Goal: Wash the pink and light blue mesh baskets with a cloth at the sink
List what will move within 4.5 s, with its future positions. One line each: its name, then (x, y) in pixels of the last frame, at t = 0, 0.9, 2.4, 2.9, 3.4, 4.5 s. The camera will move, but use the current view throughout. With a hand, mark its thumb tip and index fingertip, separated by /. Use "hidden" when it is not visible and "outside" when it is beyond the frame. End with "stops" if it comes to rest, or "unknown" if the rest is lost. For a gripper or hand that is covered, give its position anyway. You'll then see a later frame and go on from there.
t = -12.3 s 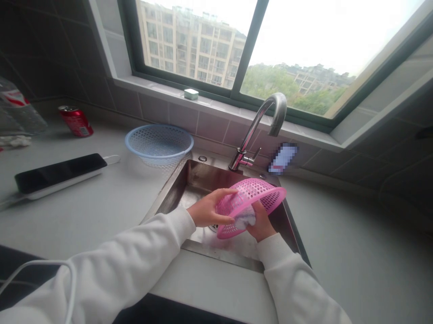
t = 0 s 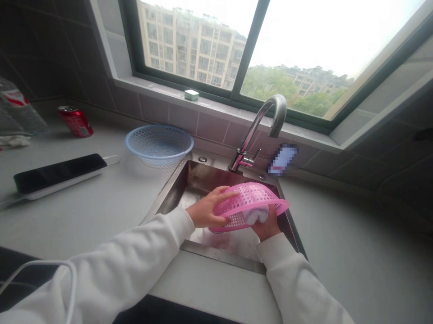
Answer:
white cloth: (256, 215) (255, 216) (255, 215) (261, 213) (258, 214) (246, 220)
right hand: (260, 198)/(247, 194) (262, 196)/(247, 195) (265, 198)/(251, 197) (268, 196)/(253, 192) (261, 200)/(248, 198) (244, 215)/(245, 205)

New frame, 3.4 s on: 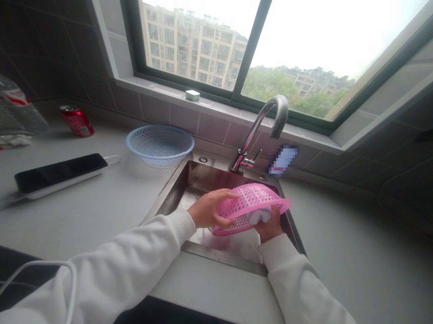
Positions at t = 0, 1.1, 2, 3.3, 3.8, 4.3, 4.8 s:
white cloth: (259, 215) (246, 221) (252, 219) stops
right hand: (261, 200)/(248, 199) (244, 216)/(245, 206) (245, 213)/(247, 202) (249, 211)/(251, 198) (251, 203)/(242, 199) (245, 212)/(244, 205) (250, 206)/(246, 202)

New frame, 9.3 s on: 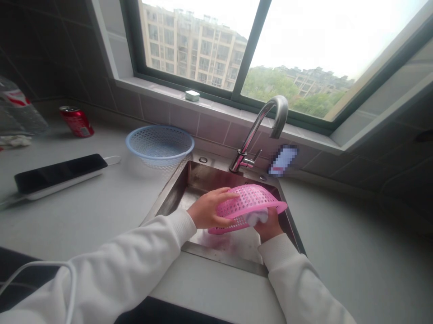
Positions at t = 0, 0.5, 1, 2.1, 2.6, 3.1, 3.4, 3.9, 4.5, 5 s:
white cloth: (256, 217) (257, 218) (260, 216) (246, 221) (240, 224) (245, 221) (249, 220) (255, 217) (253, 220) (258, 219)
right hand: (256, 207)/(248, 202) (253, 206)/(249, 197) (263, 200)/(247, 198) (243, 217)/(242, 208) (241, 216)/(239, 209) (242, 216)/(242, 205) unknown

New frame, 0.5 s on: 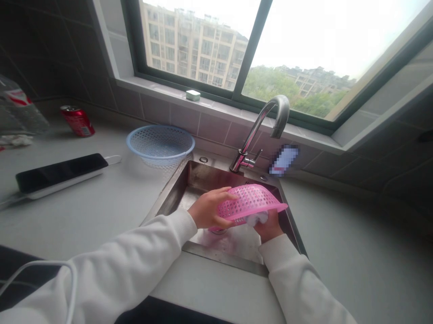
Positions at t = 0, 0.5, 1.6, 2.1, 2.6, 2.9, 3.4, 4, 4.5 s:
white cloth: (257, 218) (260, 216) (246, 221) (240, 224) (245, 221) (249, 220) (256, 217) (254, 220) (258, 219)
right hand: (253, 206)/(249, 197) (264, 200)/(248, 198) (243, 217)/(242, 208) (241, 216)/(240, 209) (243, 216)/(242, 205) unknown

